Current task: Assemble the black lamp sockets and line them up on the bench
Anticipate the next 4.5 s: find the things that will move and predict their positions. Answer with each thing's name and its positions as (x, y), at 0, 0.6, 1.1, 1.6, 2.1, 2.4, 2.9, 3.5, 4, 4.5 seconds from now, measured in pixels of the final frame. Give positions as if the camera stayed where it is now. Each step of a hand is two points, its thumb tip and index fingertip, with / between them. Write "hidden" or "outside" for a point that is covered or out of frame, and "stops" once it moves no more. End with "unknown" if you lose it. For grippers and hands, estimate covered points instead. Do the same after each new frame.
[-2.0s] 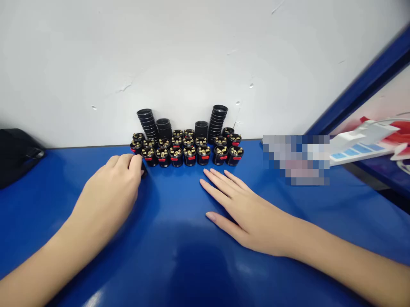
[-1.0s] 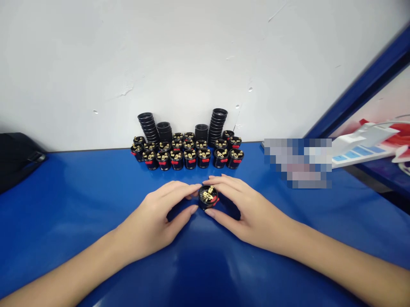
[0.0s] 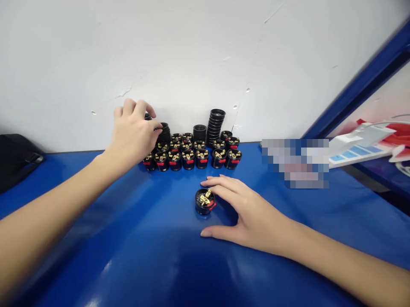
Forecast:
black lamp socket body with red switch: (204, 202) (204, 202) (204, 202) (194, 184) (198, 186) (199, 187) (199, 192) (199, 191) (199, 192) (198, 194)
black threaded ring: (163, 126) (206, 165) (216, 178) (217, 177) (212, 187) (213, 189) (212, 194) (211, 191) (212, 191) (210, 194)
left hand: (160, 129)/(161, 130) (192, 163)/(200, 169) (212, 219)/(203, 175) (197, 191)/(196, 176) (200, 186)/(196, 180) (202, 188)/(197, 183) (202, 188)/(198, 189) (195, 185)/(199, 185) (195, 203)/(203, 182) (192, 186)/(194, 178)
right hand: (202, 235)/(204, 200) (217, 192)/(213, 165) (218, 188)/(218, 189) (218, 188)/(213, 169) (216, 197)/(208, 180) (217, 200)/(211, 187) (215, 203)/(209, 191) (213, 202)/(207, 182) stops

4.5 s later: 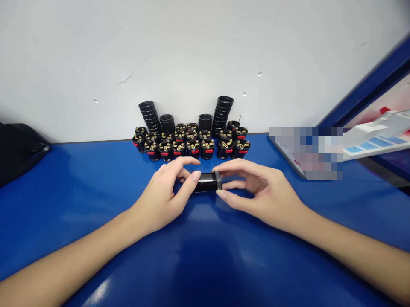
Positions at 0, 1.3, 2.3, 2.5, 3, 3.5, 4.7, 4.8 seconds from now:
left hand: (198, 174)/(200, 166) (209, 197)/(203, 161) (199, 177)/(203, 162) (202, 184)/(204, 166) (208, 186)/(201, 157) (205, 194)/(202, 162) (201, 179)/(205, 168) (203, 184)/(204, 166)

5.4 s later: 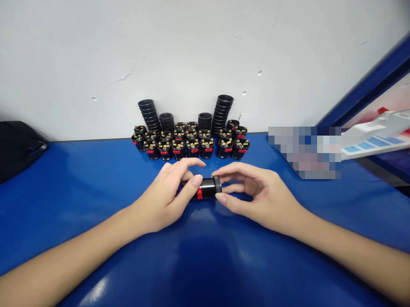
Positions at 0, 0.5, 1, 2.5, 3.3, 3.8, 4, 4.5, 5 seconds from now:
black threaded ring: (217, 185) (219, 183) (220, 181) (219, 183) (218, 188) (207, 196) (206, 195) stops
black socket end cap: (146, 103) (146, 103) (146, 103) (146, 103) (146, 103) (146, 103) (146, 103) (146, 90) (187, 176)
left hand: (200, 177)/(205, 168) (212, 194)/(203, 159) (203, 192)/(202, 163) (203, 182)/(193, 163) (210, 193)/(196, 164) (176, 143)/(177, 139) (150, 110)/(148, 103) (147, 90)/(141, 88) (180, 183)/(185, 183)

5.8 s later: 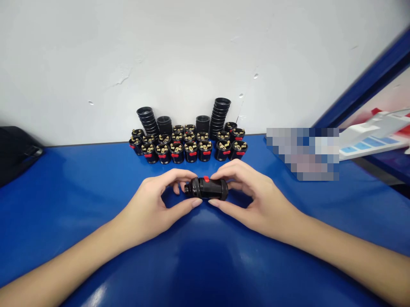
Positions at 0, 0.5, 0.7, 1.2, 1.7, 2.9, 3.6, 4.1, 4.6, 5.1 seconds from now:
black lamp socket body with red switch: (211, 188) (210, 192) (209, 195) (211, 192) (210, 193) (210, 197) (211, 195) (180, 193) (147, 162) (128, 145)
black threaded ring: (224, 189) (224, 194) (223, 199) (223, 193) (222, 194) (222, 198) (223, 198) (183, 199) hidden hidden
black socket end cap: (192, 188) (194, 192) (193, 195) (192, 191) (191, 192) (190, 197) (190, 191) (178, 187) (141, 155) (120, 137)
left hand: (196, 199)/(198, 180) (197, 188)/(200, 188) (197, 187)/(197, 200) (197, 201)/(205, 181) (198, 200)/(197, 168) (196, 202)/(197, 187) (198, 205)/(200, 176) (176, 196)/(191, 180) unknown
right hand: (214, 200)/(212, 185) (218, 198)/(219, 192) (222, 199)/(218, 202) (214, 202)/(214, 189) (214, 204)/(214, 191) (213, 209)/(213, 193) (213, 209)/(216, 192) (213, 209)/(213, 207) stops

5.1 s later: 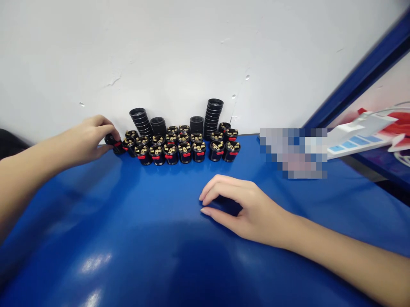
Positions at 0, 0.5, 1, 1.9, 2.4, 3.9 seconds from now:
black lamp socket body with red switch: (130, 148) (130, 148) (130, 148) (130, 148) (130, 148) (124, 157)
left hand: (120, 142)/(117, 142) (124, 137)/(119, 140) (124, 134)/(122, 137) (115, 134)/(121, 138) (118, 131)/(122, 126) (121, 157)/(128, 153)
right hand: (206, 210)/(206, 211) (205, 212)/(193, 200) (205, 212)/(193, 200) (206, 212)/(192, 197) (207, 212)/(193, 197) (205, 213)/(193, 200)

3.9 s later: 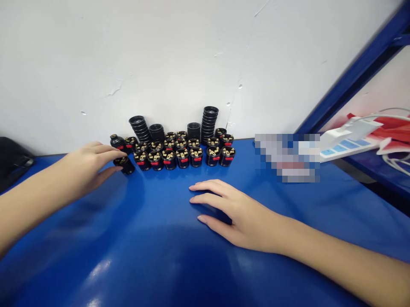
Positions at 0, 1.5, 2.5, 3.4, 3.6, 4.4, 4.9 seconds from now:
black lamp socket body with red switch: (124, 164) (180, 203) (181, 193) (194, 189) (193, 189) (193, 192) (192, 192)
black threaded ring: (156, 127) (170, 132) (207, 189) stops
left hand: (121, 164)/(128, 160) (167, 133)/(167, 140) (195, 197)/(192, 191) (195, 179)/(193, 188) (195, 187)/(191, 184) (190, 187)/(191, 170) (191, 199)/(189, 177)
right hand: (202, 218)/(190, 206) (201, 213)/(192, 182) (203, 205)/(205, 182) (207, 202)/(204, 186) (206, 203)/(203, 185) (204, 202)/(203, 183) (203, 198)/(203, 184)

